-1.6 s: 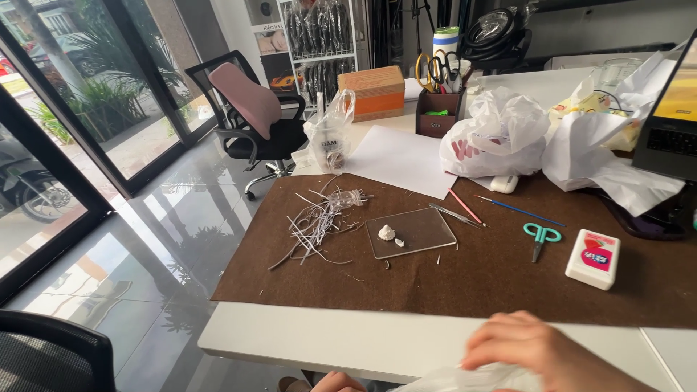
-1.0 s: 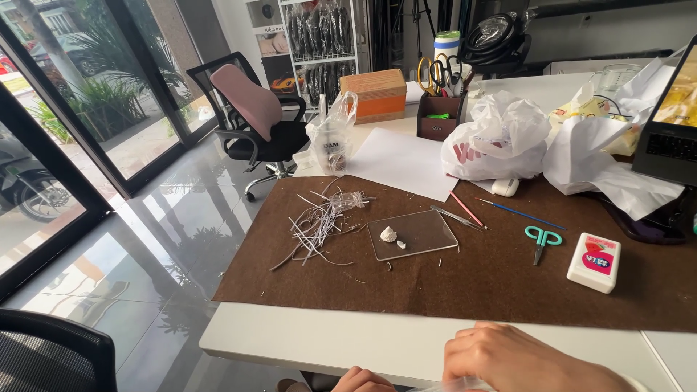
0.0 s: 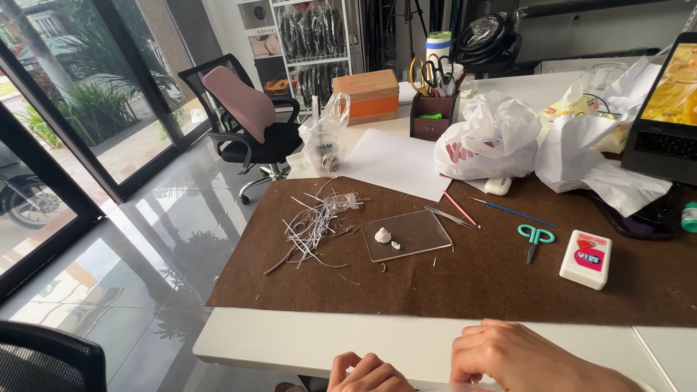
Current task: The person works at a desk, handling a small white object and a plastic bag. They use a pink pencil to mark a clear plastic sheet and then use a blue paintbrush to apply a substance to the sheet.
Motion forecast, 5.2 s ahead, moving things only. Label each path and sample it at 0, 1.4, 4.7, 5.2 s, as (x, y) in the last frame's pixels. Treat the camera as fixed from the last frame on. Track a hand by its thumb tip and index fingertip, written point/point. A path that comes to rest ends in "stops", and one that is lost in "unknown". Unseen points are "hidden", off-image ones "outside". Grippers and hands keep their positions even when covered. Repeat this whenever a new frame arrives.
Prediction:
left hand: (388, 380)/outside (411, 376)/outside unknown
right hand: outside (450, 388)/(473, 389) unknown

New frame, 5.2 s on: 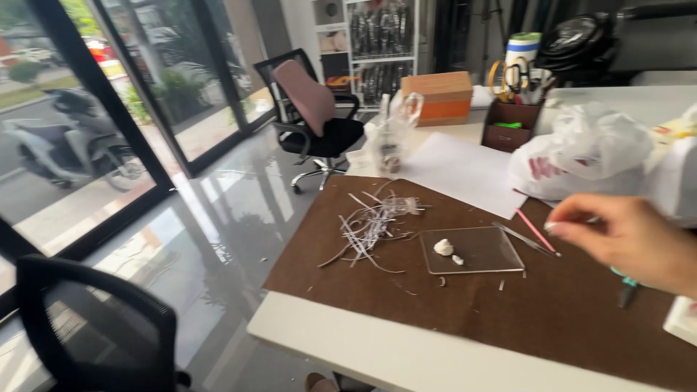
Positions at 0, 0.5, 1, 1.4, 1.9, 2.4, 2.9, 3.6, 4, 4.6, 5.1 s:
white rectangular case with pink label: (685, 319) (685, 319) (685, 319) (685, 319) (624, 274) (494, 253) (495, 237) (488, 249) (499, 232) (485, 235) (482, 252)
small piece of white clay: (550, 226) (452, 259) (489, 256) (490, 254) (490, 254) (486, 255) (482, 255) (481, 253) (481, 251) hidden hidden
right hand: (555, 225)/(554, 225) (455, 259)/(472, 261) (495, 264)/(485, 256) (578, 273)/(587, 228) (627, 310)/(609, 255) (500, 270)/(474, 246) (496, 255)/(475, 233) (493, 272)/(470, 251) (499, 252)/(478, 230) (487, 259)/(466, 241) (483, 265)/(461, 244)

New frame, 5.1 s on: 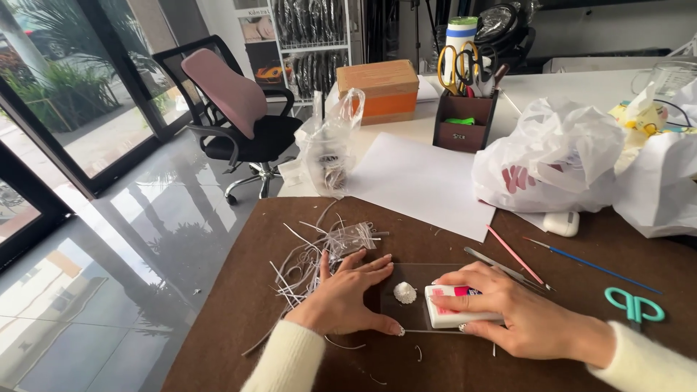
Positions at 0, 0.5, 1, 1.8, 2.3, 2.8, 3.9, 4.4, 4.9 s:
white rectangular case with pink label: (461, 306) (459, 285) (471, 289) (473, 287) (484, 272) (670, 300) (687, 291) stops
pink pencil-like tool: (517, 257) (517, 257) (517, 257) (517, 257) (517, 257) (517, 257) (548, 262) (530, 259) (509, 279)
small piece of white clay: hidden hidden (439, 302) (435, 294) (450, 299) (450, 299) (462, 296) (456, 295) (453, 295)
left hand: (401, 332)/(391, 260) (402, 331)/(392, 261) (402, 329)/(390, 260) (402, 331)/(389, 261) (401, 331)/(388, 260) (413, 330)/(377, 253) (475, 327)/(450, 285) (473, 327)/(454, 292) (474, 326)/(454, 289)
right hand: (461, 316)/(431, 291) (458, 316)/(428, 288) (473, 311)/(439, 282) (476, 305)/(446, 275) (487, 279)/(459, 253) (639, 297)/(642, 241) (513, 254)/(546, 267) (484, 262)/(487, 268) (475, 275)/(476, 283)

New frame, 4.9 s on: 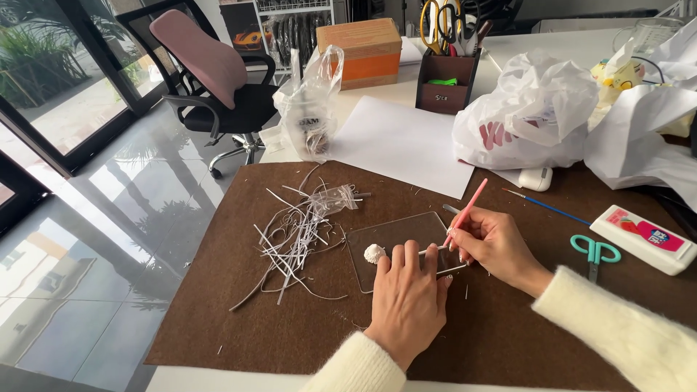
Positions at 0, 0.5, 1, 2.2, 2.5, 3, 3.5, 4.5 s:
pink pencil-like tool: (465, 212) (462, 219) (478, 207) (509, 193) (506, 197) (522, 189) (525, 186) (520, 187)
left hand: (449, 278)/(431, 246) (449, 279)/(431, 246) (449, 276)/(430, 253) (443, 239)/(441, 240) (442, 237)/(442, 237) (443, 238)/(443, 243) (444, 228)/(446, 229) (443, 231)/(440, 233)
right hand: (451, 232)/(452, 239) (452, 235)/(453, 242) (464, 218)/(463, 224) (466, 207)/(464, 211) (462, 213)/(459, 215) (471, 204)/(468, 206) stops

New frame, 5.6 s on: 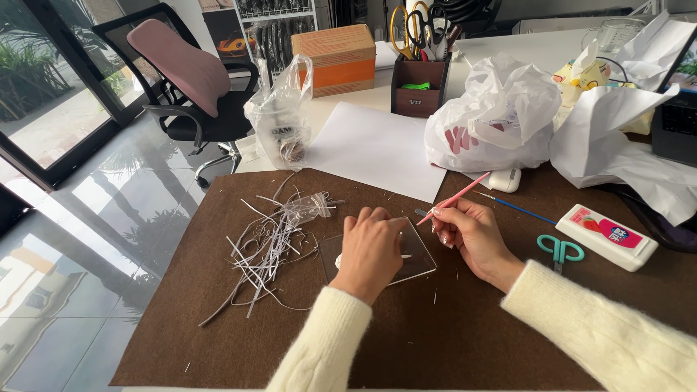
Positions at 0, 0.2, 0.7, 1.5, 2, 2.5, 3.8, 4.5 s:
pink pencil-like tool: (453, 198) (453, 200) (428, 224) (426, 221) (443, 207) (445, 206) (450, 202) (450, 202)
left hand: (396, 241)/(404, 231) (392, 246)/(396, 235) (400, 270)/(397, 273) (401, 275)/(399, 268) (401, 264)/(399, 263) (413, 250)/(412, 250) (412, 247)/(404, 248) (409, 254)/(403, 254)
right hand: (436, 211)/(433, 212) (434, 216)/(431, 217) (416, 244)/(417, 251) (417, 242)/(413, 244) (427, 224)/(425, 228) (425, 223)/(422, 224) (433, 217)/(430, 218) (431, 217)/(430, 219)

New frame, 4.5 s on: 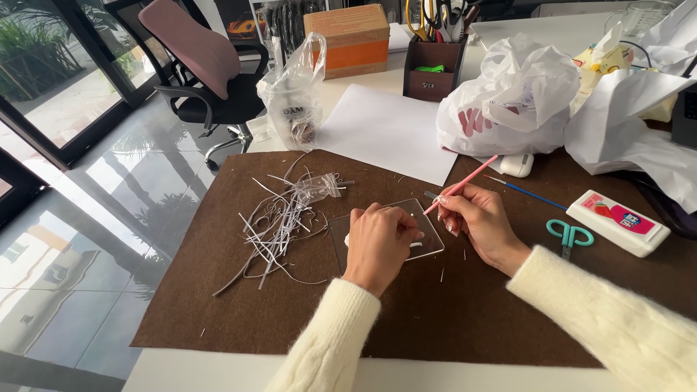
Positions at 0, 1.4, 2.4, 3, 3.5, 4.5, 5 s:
pink pencil-like tool: (461, 184) (460, 185) (441, 208) (438, 211) (440, 209) (455, 194) (453, 195)
left hand: (418, 234)/(412, 233) (412, 217)/(408, 220) (415, 261)/(414, 242) (416, 261)/(414, 248) (416, 264)/(412, 251) (414, 257)/(409, 254) (417, 234)/(416, 238)
right hand: (442, 198)/(440, 201) (440, 198)/(438, 199) (430, 229)/(431, 236) (428, 232)/(428, 236) (429, 228)/(430, 234) (438, 211)/(435, 214) (436, 209)/(432, 212)

